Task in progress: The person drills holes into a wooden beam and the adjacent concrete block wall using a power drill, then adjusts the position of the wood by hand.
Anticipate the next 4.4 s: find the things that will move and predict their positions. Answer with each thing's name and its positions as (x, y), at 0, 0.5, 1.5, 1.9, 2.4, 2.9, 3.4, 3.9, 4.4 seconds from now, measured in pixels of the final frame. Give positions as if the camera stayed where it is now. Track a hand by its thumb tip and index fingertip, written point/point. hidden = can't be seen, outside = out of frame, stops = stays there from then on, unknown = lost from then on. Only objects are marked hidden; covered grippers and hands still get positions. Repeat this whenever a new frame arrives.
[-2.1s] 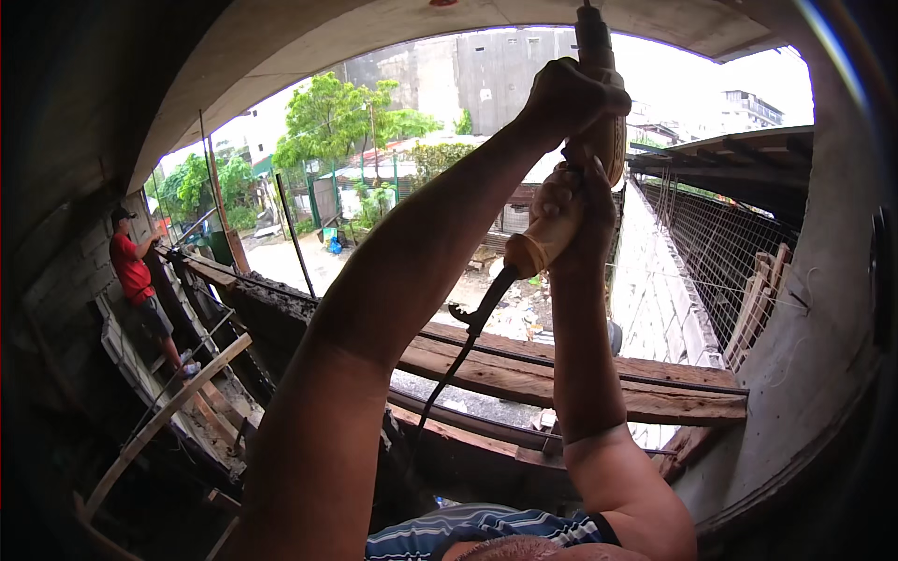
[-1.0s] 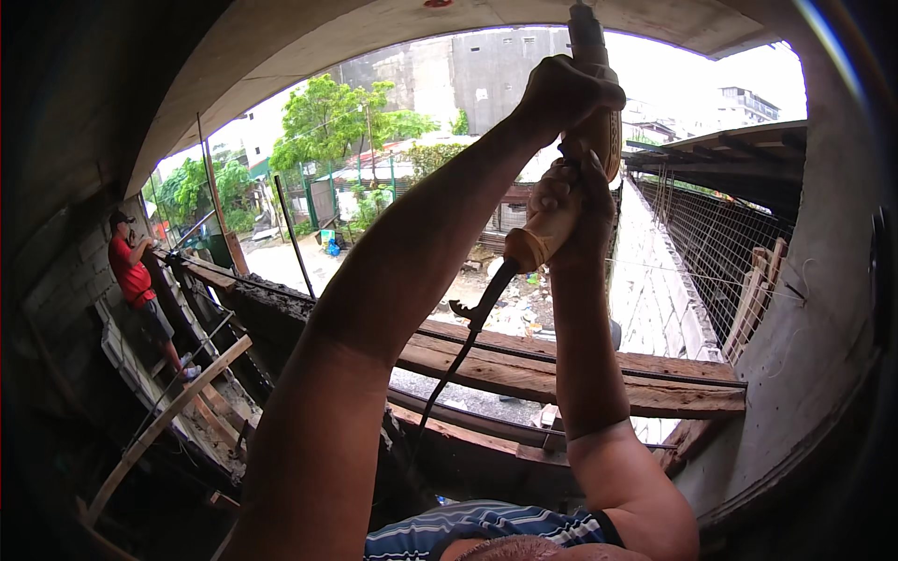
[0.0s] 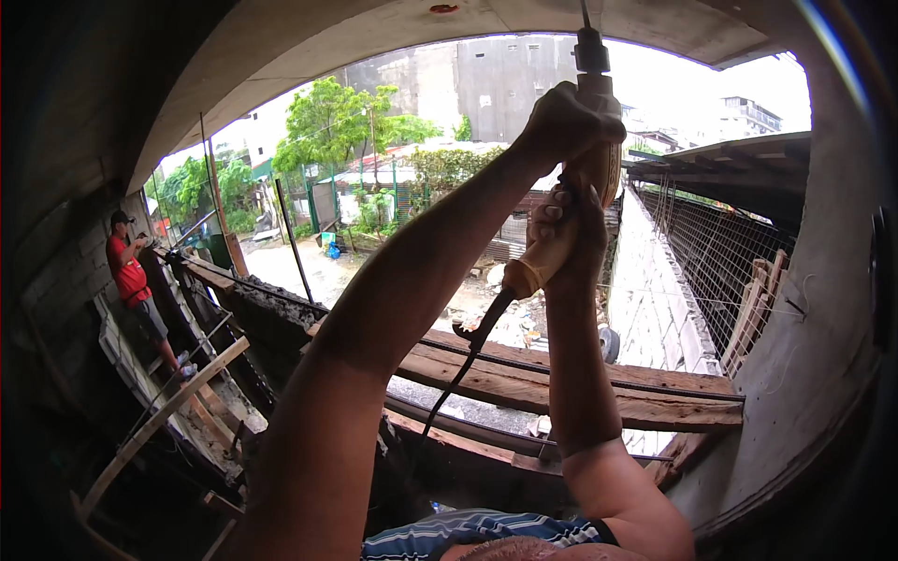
yellow corded power drill: (591, 175) (598, 167) (579, 154) (580, 155) (585, 155) (586, 155) (588, 154) stops
left hand: (616, 130)/(594, 107) (622, 119)/(604, 99) (610, 119)/(603, 102) (613, 118)/(603, 105) (620, 117)/(610, 105) stops
right hand: (592, 186)/(567, 166) (602, 181)/(577, 165) (585, 162)/(565, 148) (590, 165)/(567, 147) (596, 166)/(569, 147) (599, 164)/(572, 146) (600, 161)/(570, 145) (595, 155)/(577, 146) (599, 154)/(577, 142)

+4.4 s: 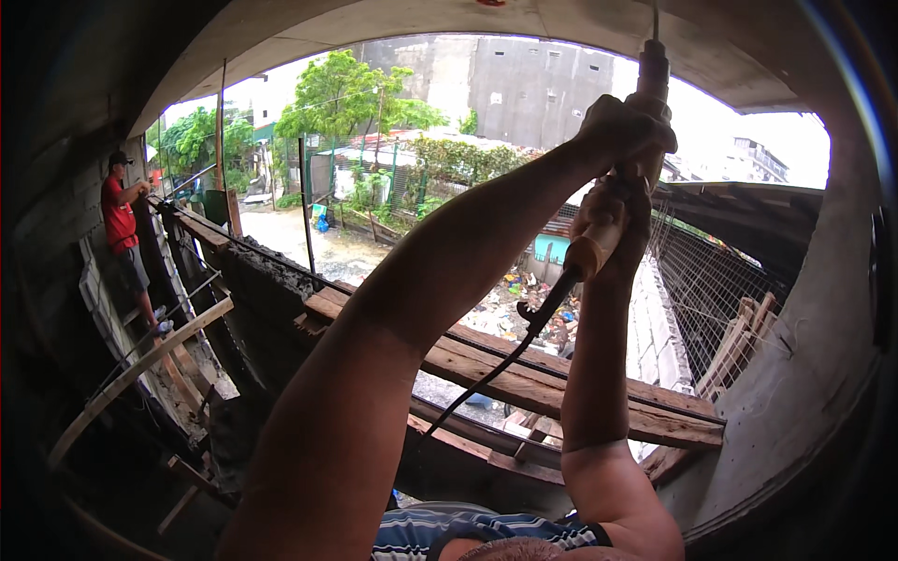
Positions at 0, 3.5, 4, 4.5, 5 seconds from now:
yellow corded power drill: (636, 168) hidden hidden (686, 324) (627, 210)
left hand: (666, 141)/(654, 132) (322, 251)/(317, 254) (329, 256)/(328, 257) stops

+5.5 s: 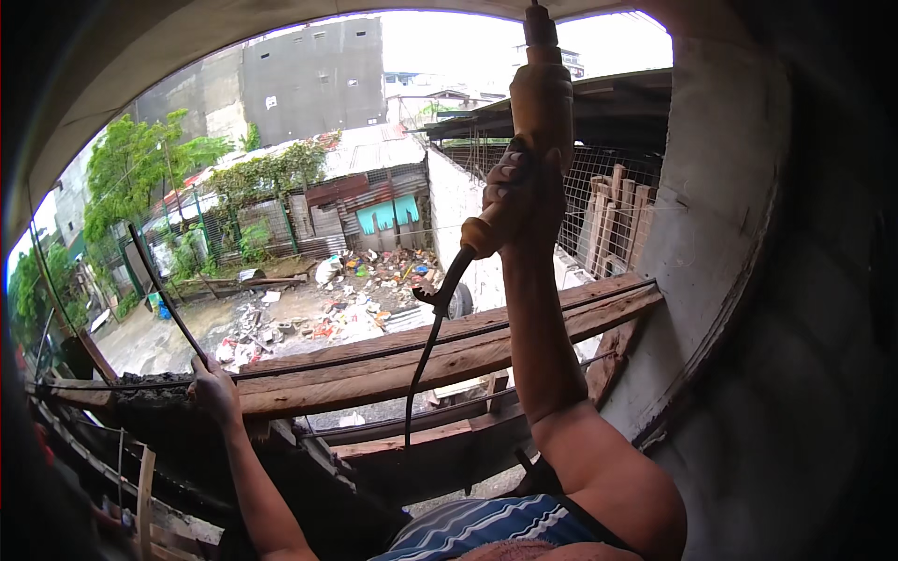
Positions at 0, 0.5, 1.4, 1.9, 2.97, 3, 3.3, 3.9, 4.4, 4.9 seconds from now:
yellow corded power drill: (539, 135) (534, 130) (516, 115) (529, 118) (522, 113) stops
left hand: (207, 353)/(205, 359) (206, 351)/(204, 354) (404, 119)/(359, 87) (568, 89)/(559, 85) (554, 78)/(529, 72) (553, 78)/(527, 73) (547, 79)/(526, 70) (543, 77)/(521, 70) (549, 73)/(526, 67) (555, 77)/(538, 60)
right hand: (560, 150)/(522, 138) (552, 144)/(517, 134) (526, 120)/(504, 115) (539, 120)/(515, 113) (535, 114)/(520, 102) (534, 114)/(518, 103) (534, 114)/(516, 100) stops

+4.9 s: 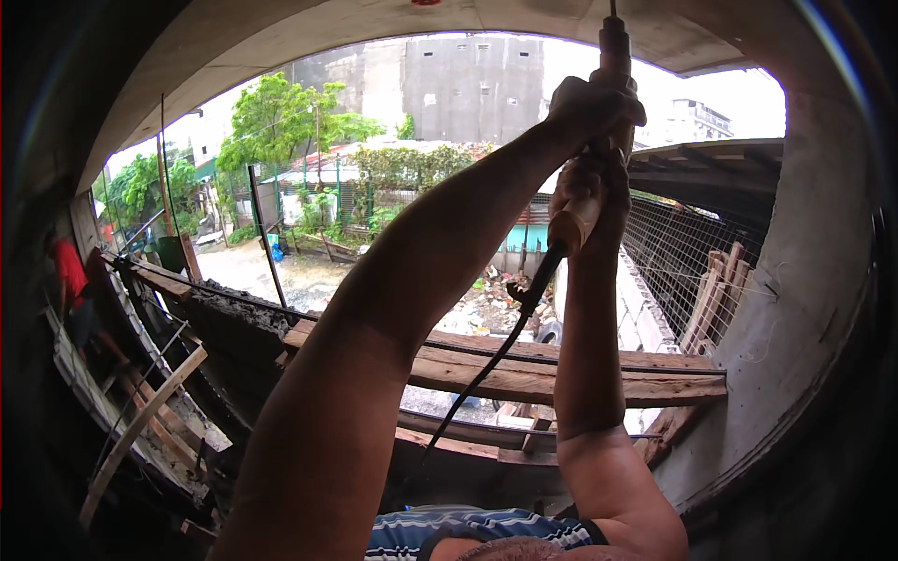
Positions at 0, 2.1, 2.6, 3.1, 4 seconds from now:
yellow corded power drill: (602, 143) (633, 294) (694, 342) (731, 375) (373, 282)
left hand: (639, 113)/(629, 96) (289, 289)/(289, 288) (294, 294)/(293, 286) (293, 296)/(295, 294) (295, 303)/(306, 298)
right hand: (615, 148)/(593, 129) (659, 299)/(648, 263) unknown

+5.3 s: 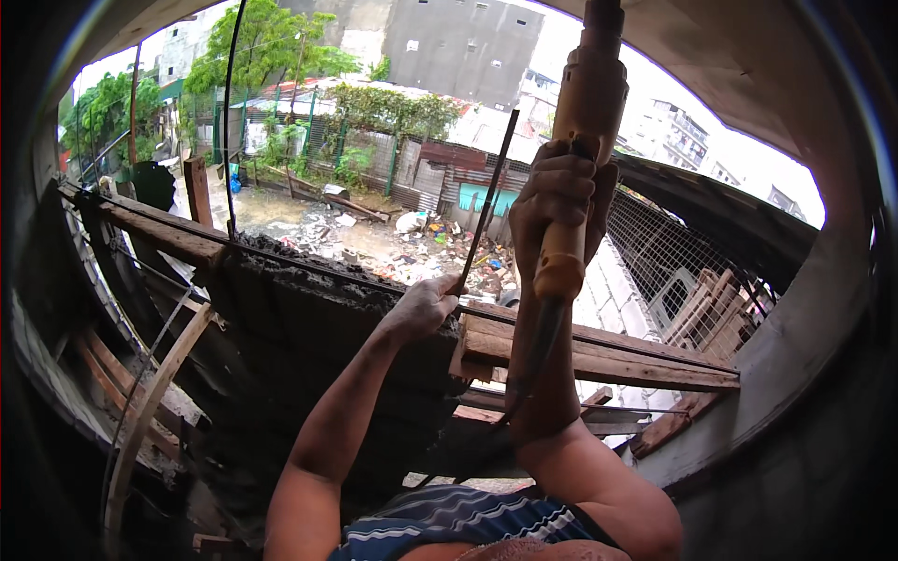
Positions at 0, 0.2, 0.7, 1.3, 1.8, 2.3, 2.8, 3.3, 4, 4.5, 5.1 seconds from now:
yellow corded power drill: (581, 137) (588, 138) (561, 130) (567, 121) (581, 118) (564, 114) (563, 120) (567, 119) (563, 123) (630, 223) (743, 338)
left hand: (461, 296)/(472, 280) (465, 294)/(476, 277) (460, 296)/(473, 277) (470, 297)/(477, 279) (424, 257)/(433, 231) (526, 120)/(483, 69) (616, 105)/(556, 43) (612, 95)/(570, 60) (606, 92)/(558, 47) (410, 205)/(361, 151) (476, 284)/(475, 258)
right hand: (620, 171)/(600, 141) (623, 167)/(590, 138) (581, 160)/(562, 137) (589, 148)/(573, 122) (604, 147)/(570, 118) (589, 147)/(572, 124) (583, 148)/(573, 124) (590, 148)/(577, 122) (583, 145)/(574, 119) (636, 257)/(611, 219) (725, 361)/(714, 318)

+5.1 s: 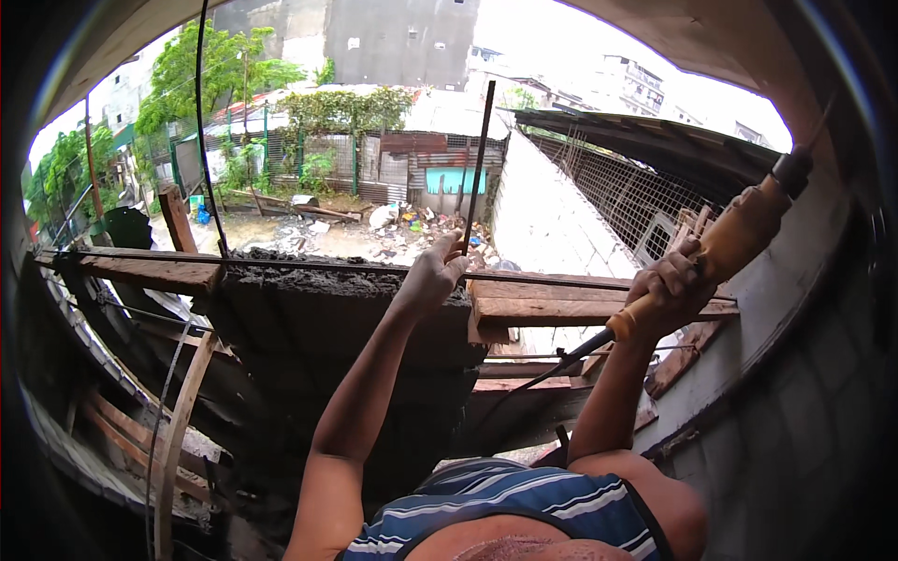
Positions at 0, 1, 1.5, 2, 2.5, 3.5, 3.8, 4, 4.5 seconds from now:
yellow corded power drill: (725, 250) (648, 202) (563, 146) (543, 106) (522, 90) stops
left hand: (466, 254)/(459, 231) (461, 245)/(470, 240) (461, 246)/(473, 240) (432, 215)/(438, 205) (589, 54)/(520, 33) (545, 51)/(515, 32) stops
right hand: (714, 274)/(695, 236) (657, 233)/(621, 199) (579, 164)/(549, 149) (562, 124)/(531, 105) (539, 103)/(510, 86) (541, 102)/(522, 83) (533, 99)/(514, 84) (535, 100)/(514, 83) (541, 104)/(516, 85)

